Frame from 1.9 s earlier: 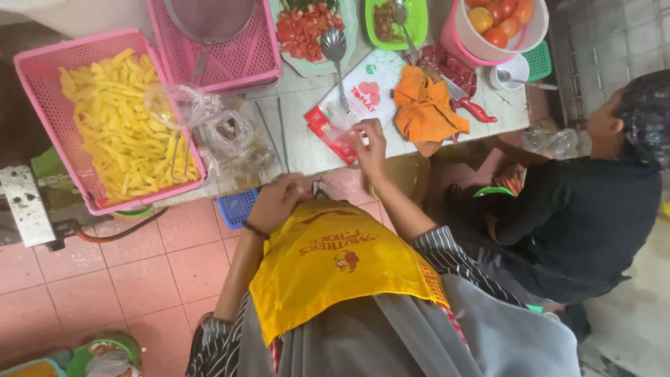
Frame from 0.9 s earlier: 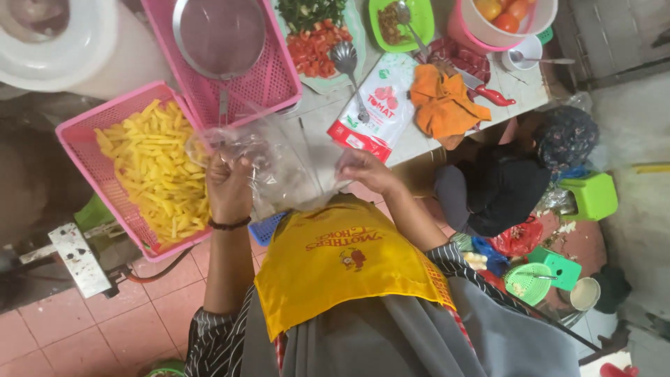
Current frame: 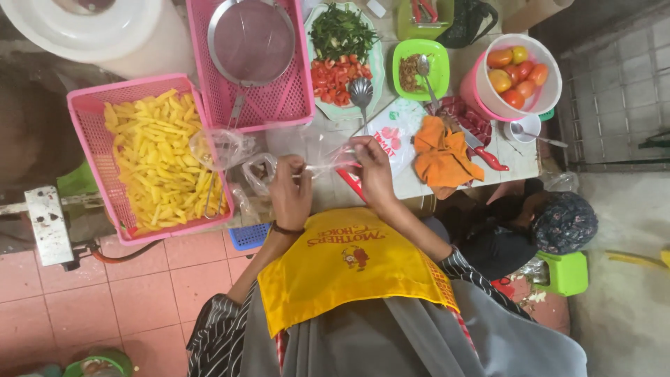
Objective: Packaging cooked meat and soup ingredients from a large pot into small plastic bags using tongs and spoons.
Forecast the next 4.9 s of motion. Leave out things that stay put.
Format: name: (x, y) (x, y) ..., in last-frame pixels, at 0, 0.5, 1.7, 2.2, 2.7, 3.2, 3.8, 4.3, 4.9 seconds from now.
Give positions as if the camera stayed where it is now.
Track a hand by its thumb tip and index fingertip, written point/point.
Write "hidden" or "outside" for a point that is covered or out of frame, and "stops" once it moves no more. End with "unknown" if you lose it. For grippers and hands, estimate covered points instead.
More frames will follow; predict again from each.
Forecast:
small clear plastic bag: (322, 152) (365, 180) (363, 172) (324, 177) (306, 179) (317, 180) (326, 159) (332, 144) (341, 143)
small metal spoon: (428, 81) (428, 81) (428, 81) (442, 78) (439, 71) (442, 66) (448, 78) (434, 86) (359, 136)
left hand: (306, 169)/(302, 166) (333, 170)/(344, 177) (357, 176)/(353, 163) (307, 185)/(305, 174) (295, 187)/(296, 175) (298, 186)/(302, 177) (312, 162)/(316, 150) (318, 149)/(320, 137) (346, 154)/(349, 135)
right hand: (356, 148)/(353, 142) (392, 163)/(364, 161) (364, 192)/(366, 166) (437, 105)/(450, 99) (456, 73)/(465, 66) (463, 64)/(460, 60) (465, 84)/(466, 79) (463, 85)/(460, 83) (360, 132)/(358, 129)

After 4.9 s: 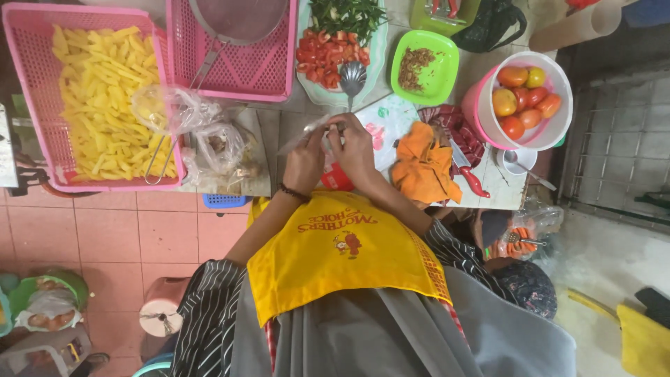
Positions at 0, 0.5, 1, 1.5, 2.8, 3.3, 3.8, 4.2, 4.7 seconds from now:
small clear plastic bag: (312, 134) (297, 137) (302, 137) (283, 147) (288, 138) (261, 172) (94, 272) (12, 307) outside
small metal spoon: (333, 130) (424, 68) (415, 58) (408, 49) stops
large scalloped metal serving spoon: (352, 90) (352, 90) (348, 93) (363, 103) (318, 140) (317, 98) (48, 123) (52, 134) (48, 131)
left hand: (316, 146)/(322, 127) (283, 152)/(287, 124) (288, 154)/(288, 132) (269, 162)/(269, 137) (280, 152)/(279, 127) (242, 182)/(243, 159) (85, 287)/(70, 268) (14, 322)/outside outside
right hand: (332, 127)/(331, 123) (429, 88)/(431, 82) (345, 122)/(358, 104) (380, 112)/(373, 105) (352, 155)/(343, 145) (344, 124)/(338, 112) (65, 122)/(56, 115) (54, 128)/(47, 124) (58, 124)/(57, 123)

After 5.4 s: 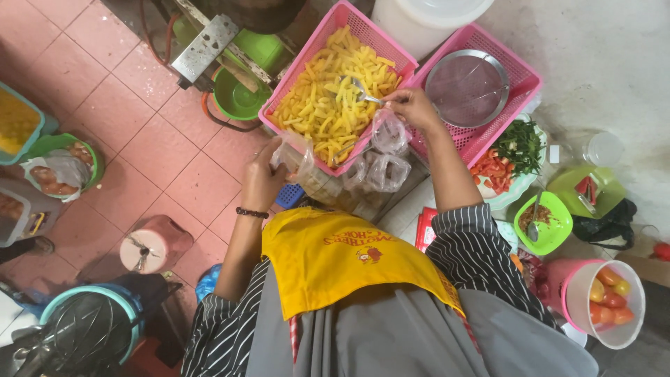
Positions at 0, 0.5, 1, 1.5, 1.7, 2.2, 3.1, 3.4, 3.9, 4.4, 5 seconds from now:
small clear plastic bag: (294, 157) (296, 156) (299, 151) (304, 159) (305, 165) (319, 165) (161, 152) (150, 143) (108, 40) outside outside
large scalloped metal serving spoon: (364, 95) (357, 102) (317, 149) (362, 131) (364, 132) (378, 92) stops
metal tongs: (417, 189) (417, 189) (417, 189) (417, 189) (417, 189) (410, 182) (439, 163) (414, 59) outside outside outside
left hand: (281, 166)/(279, 139) (286, 164)/(283, 137) (285, 168)/(282, 135) (287, 170)/(294, 141) (287, 176)/(294, 146) (296, 189)/(301, 155) (149, 170)/(139, 135) (130, 166)/(112, 127) (91, 62)/(74, 16) outside outside
right hand: (387, 106)/(383, 102) (385, 111)/(381, 108) (352, 175)/(343, 164) (366, 170)/(371, 145) (379, 179)/(387, 161) (395, 198)/(422, 176) (409, 170)/(429, 164) (398, 79)/(412, 66) outside outside outside

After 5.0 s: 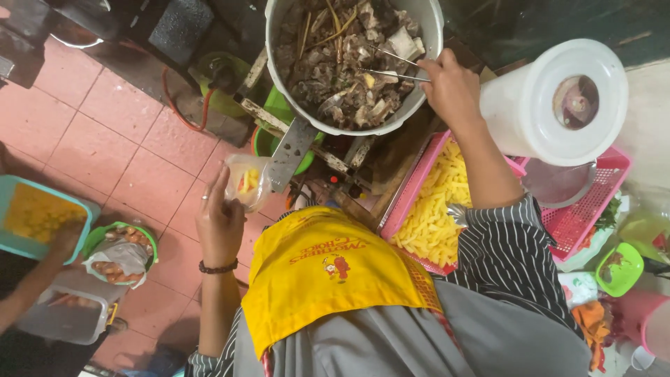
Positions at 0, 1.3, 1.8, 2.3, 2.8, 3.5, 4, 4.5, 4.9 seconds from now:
small clear plastic bag: (248, 181) (280, 186) (299, 195) (267, 201) (270, 201) (273, 203) (271, 202) (284, 189) (274, 196)
metal tongs: (398, 66) (335, 184) (350, 184) (417, 122) (418, 97) (427, 91) (428, 74) (424, 71) (423, 84)
small brown piece of cooked meat: hidden (278, 185) (292, 188) (260, 195) (265, 194) (269, 196) (266, 196) (278, 183) (269, 192)
large pale meaty bone: (404, 46) (404, 46) (404, 46) (404, 46) (404, 46) (404, 46) (398, 84) (402, 69) (398, 73)
left hand: (232, 202)/(226, 167) (265, 202)/(262, 165) (276, 211)/(284, 174) (251, 221)/(251, 184) (253, 221)/(254, 184) (256, 223)/(257, 186) (256, 222)/(254, 184) (269, 209)/(268, 169) (262, 217)/(261, 177)
right hand: (423, 85)/(421, 63) (371, 186)/(364, 175) (392, 191)/(383, 173) (449, 122)/(442, 119) (441, 95)/(441, 97) (433, 95)/(439, 99) (467, 83)/(459, 71) (445, 85)/(441, 70) (452, 98)/(450, 83)

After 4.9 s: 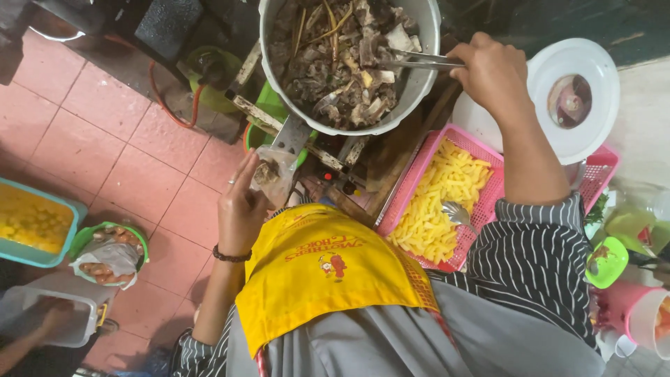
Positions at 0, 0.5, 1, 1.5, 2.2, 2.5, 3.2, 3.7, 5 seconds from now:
small clear plastic bag: (272, 176) (272, 176) (273, 177) (266, 177) (255, 180) stops
metal tongs: (424, 60) (418, 57) (397, 57) (392, 31) outside (410, 1) (373, 31) (341, 31) (358, 24)
small brown piece of cooked meat: (267, 172) (267, 171) (268, 172) (258, 172) (248, 176) (250, 176) (250, 177) stops
left hand: (260, 198)/(258, 156) (258, 199)/(256, 158) (259, 201)/(256, 159) (252, 203)/(247, 160) (245, 207)/(236, 165) (244, 204)/(238, 163) (244, 205)/(237, 165) (241, 208)/(231, 168) (243, 205)/(234, 164)
right hand: (453, 74)/(451, 59) (444, 72)/(445, 60) (418, 62)/(417, 59) (415, 52)/(417, 30) outside (442, 18)/(439, 6) (402, 46)/(407, 26) (369, 46)/(369, 39) (383, 46)/(383, 37)

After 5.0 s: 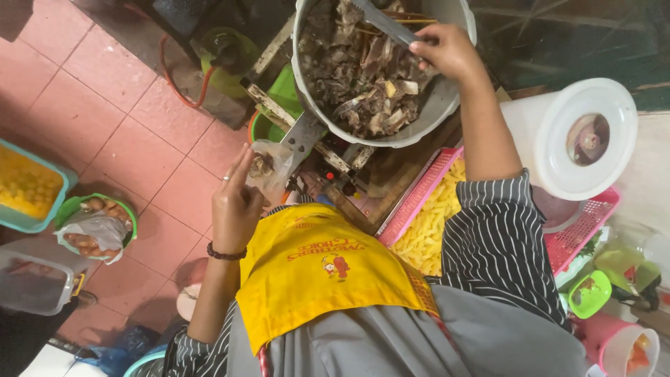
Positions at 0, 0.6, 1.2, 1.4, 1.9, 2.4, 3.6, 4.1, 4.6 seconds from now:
metal tongs: (389, 25) (378, 47) (403, 18) (363, 63) (373, 80) (370, 52) (459, 61) (378, 96) (390, 67)
right hand: (411, 50)/(412, 42) (407, 53)/(395, 37) (426, 43)/(428, 21) (398, 71)/(396, 53) (404, 87)/(402, 76) (398, 69)/(399, 53) (483, 89)/(487, 68) (409, 90)/(398, 89) (431, 74)/(421, 67)

